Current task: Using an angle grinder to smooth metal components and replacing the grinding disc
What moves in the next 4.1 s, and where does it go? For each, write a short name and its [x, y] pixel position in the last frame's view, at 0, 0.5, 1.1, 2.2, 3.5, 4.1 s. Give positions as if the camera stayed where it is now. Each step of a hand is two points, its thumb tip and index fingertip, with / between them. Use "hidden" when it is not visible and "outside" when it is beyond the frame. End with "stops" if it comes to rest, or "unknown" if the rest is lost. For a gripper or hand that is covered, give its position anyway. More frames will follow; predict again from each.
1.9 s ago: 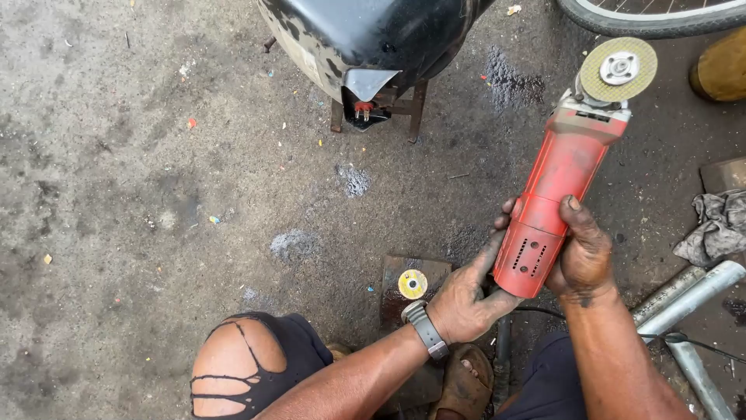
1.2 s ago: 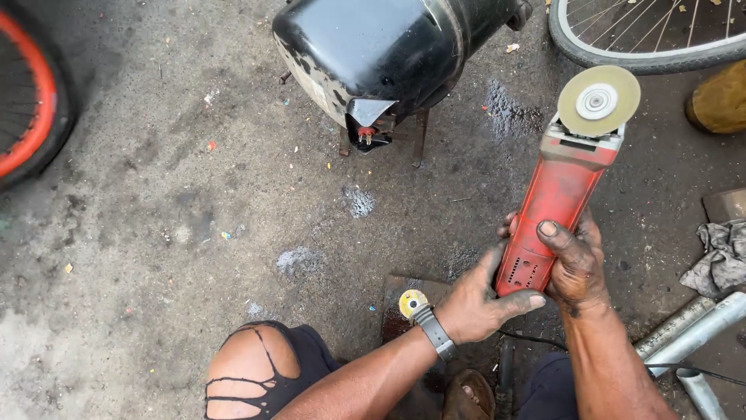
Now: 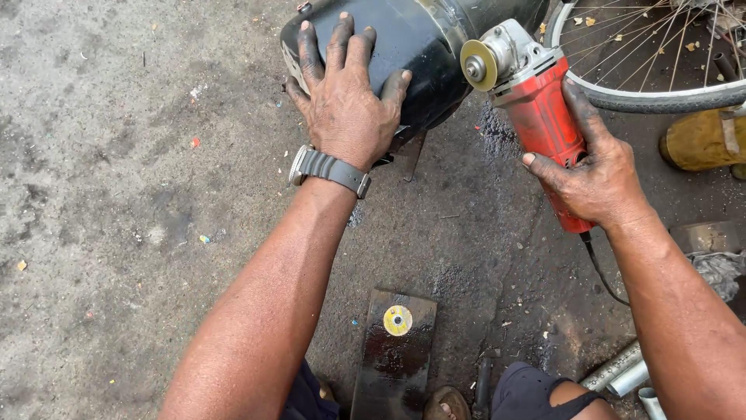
red angle grinder: [544, 119] [543, 115] [540, 109] [542, 119] [543, 190] [492, 247]
left hand: [407, 78]/[370, 36] [407, 80]/[373, 37] [405, 78]/[372, 35] [400, 76]/[367, 36] [405, 70]/[369, 24] [491, 345]/[462, 294]
right hand: [530, 162]/[569, 87] [529, 156]/[568, 75] [529, 152]/[568, 69] [531, 159]/[569, 74] [528, 212]/[571, 169] [485, 249]/[494, 240]

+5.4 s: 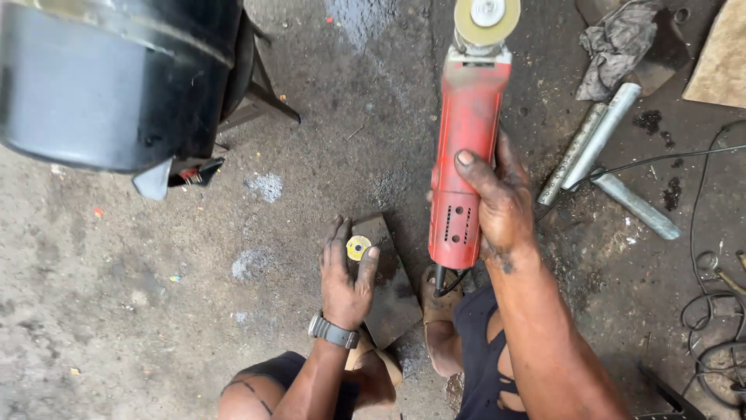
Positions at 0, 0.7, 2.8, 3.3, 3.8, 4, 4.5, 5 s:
red angle grinder: [469, 138] hidden hidden hidden outside hidden hidden hidden
dirty gray rag: [615, 49] [615, 49] [621, 35] outside hidden hidden hidden hidden
left hand: [373, 246]/[348, 219] outside/[359, 397] [634, 55]/[612, 74] outside outside unknown

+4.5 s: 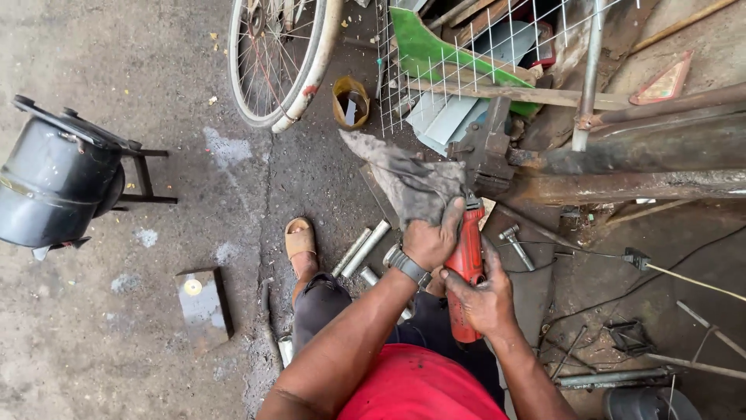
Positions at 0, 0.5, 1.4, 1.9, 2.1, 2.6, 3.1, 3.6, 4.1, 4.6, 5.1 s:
red angle grinder: [464, 259] [475, 218] [467, 208] [475, 230] [468, 230] [480, 203] [458, 208] [540, 257] [563, 275] [563, 293] [581, 297]
dirty gray rag: [413, 181] [443, 195] [438, 196] [441, 216] [438, 217] [444, 240] [433, 238] [458, 267] [389, 240] [374, 200] [374, 200]
left hand: [465, 205]/[456, 200] [475, 223]/[479, 213] [465, 208]/[470, 203] [470, 237]/[472, 234] [482, 226]/[491, 215] [475, 246]/[495, 224] [442, 273]/[466, 266] [468, 323]/[467, 325] [406, 237]/[393, 242] [471, 229]/[456, 202] [430, 201]/[449, 194]
right hand: [445, 274]/[474, 236] [453, 233]/[483, 197] [462, 222]/[486, 183] [511, 186]/[492, 177] [489, 249]/[496, 220] [495, 301]/[481, 269] [450, 309]/[462, 273] [558, 264]/[527, 237] [566, 265]/[566, 257] [552, 288]/[556, 280] [573, 292]/[583, 286]

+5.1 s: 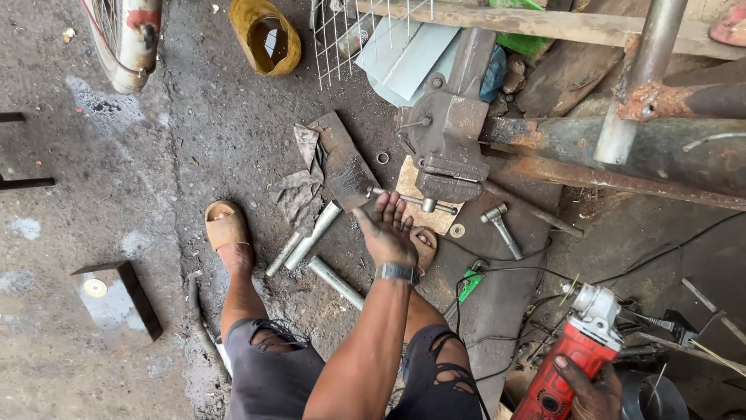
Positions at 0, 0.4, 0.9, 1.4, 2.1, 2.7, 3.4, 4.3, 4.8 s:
red angle grinder: [571, 364] [559, 359] [544, 349] [541, 350] [479, 250] [472, 238] [538, 285] [471, 244] [468, 240]
metal vise handle: [414, 201] [410, 204] [418, 199] [423, 210] [423, 210] [423, 210] [457, 229] hidden hidden
left hand: [352, 212]/[387, 195] [360, 224]/[393, 206] [306, 208]/[330, 193] [302, 196]/[316, 185] [431, 173]/[435, 177] [427, 169]/[439, 176] [447, 246]/[457, 227] [440, 184]/[444, 185] [440, 187]/[441, 184]
right hand: [559, 359]/[576, 342] [544, 366]/[553, 345] [534, 357]/[548, 317] [526, 349]/[543, 321] [451, 260]/[488, 235] [449, 253]/[487, 238] [508, 292]/[547, 259] [450, 254]/[492, 225] [444, 255]/[486, 228]

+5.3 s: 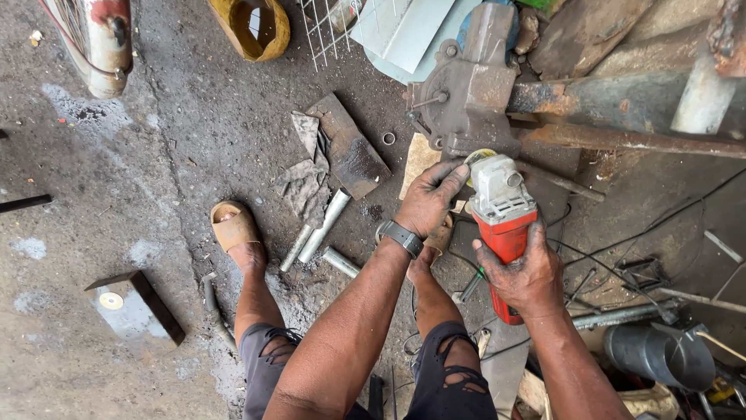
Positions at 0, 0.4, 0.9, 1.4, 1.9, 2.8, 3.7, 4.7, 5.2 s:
red angle grinder: [505, 233] [504, 236] [503, 234] [507, 235] [506, 238] [407, 188] [425, 149] [497, 230] [439, 378]
metal vise handle: hidden hidden [431, 207] [412, 200] [414, 213] [416, 213] [416, 213] [417, 183] [431, 210]
left hand: [465, 171]/[470, 167] [468, 172]/[472, 169] [406, 186]/[426, 193] [364, 200]/[381, 193] [370, 204]/[393, 212] [354, 166]/[343, 159] [391, 184]/[373, 118] [336, 161]/[330, 170] [387, 394]/[440, 326]
right hand: [480, 249]/[521, 221] [480, 248]/[523, 219] [480, 249]/[524, 221] [481, 246]/[522, 228] [481, 248]/[520, 230] [503, 197]/[495, 199] [505, 186]/[491, 197] [465, 260]/[490, 241] outside/[417, 375]

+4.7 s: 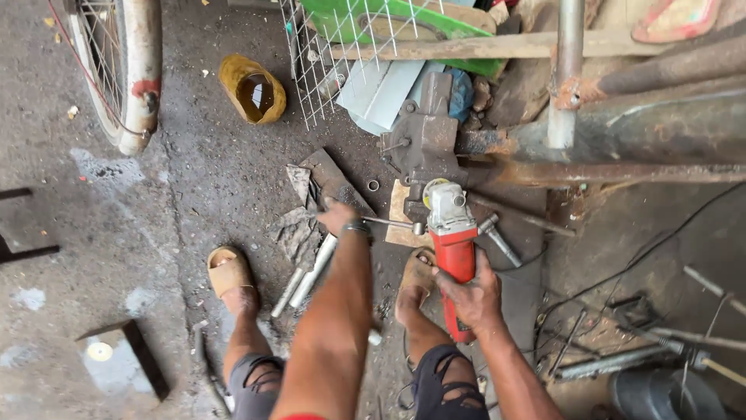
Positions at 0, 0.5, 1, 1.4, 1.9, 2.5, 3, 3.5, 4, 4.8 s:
red angle grinder: [453, 254] [393, 365] outside outside outside outside outside outside outside outside
metal vise handle: [390, 223] [400, 237] stops
left hand: [319, 205]/[314, 214] [348, 379]/[397, 325] outside outside outside outside outside outside outside outside
right hand: [428, 281]/[450, 265] [411, 396]/[377, 368] outside unknown

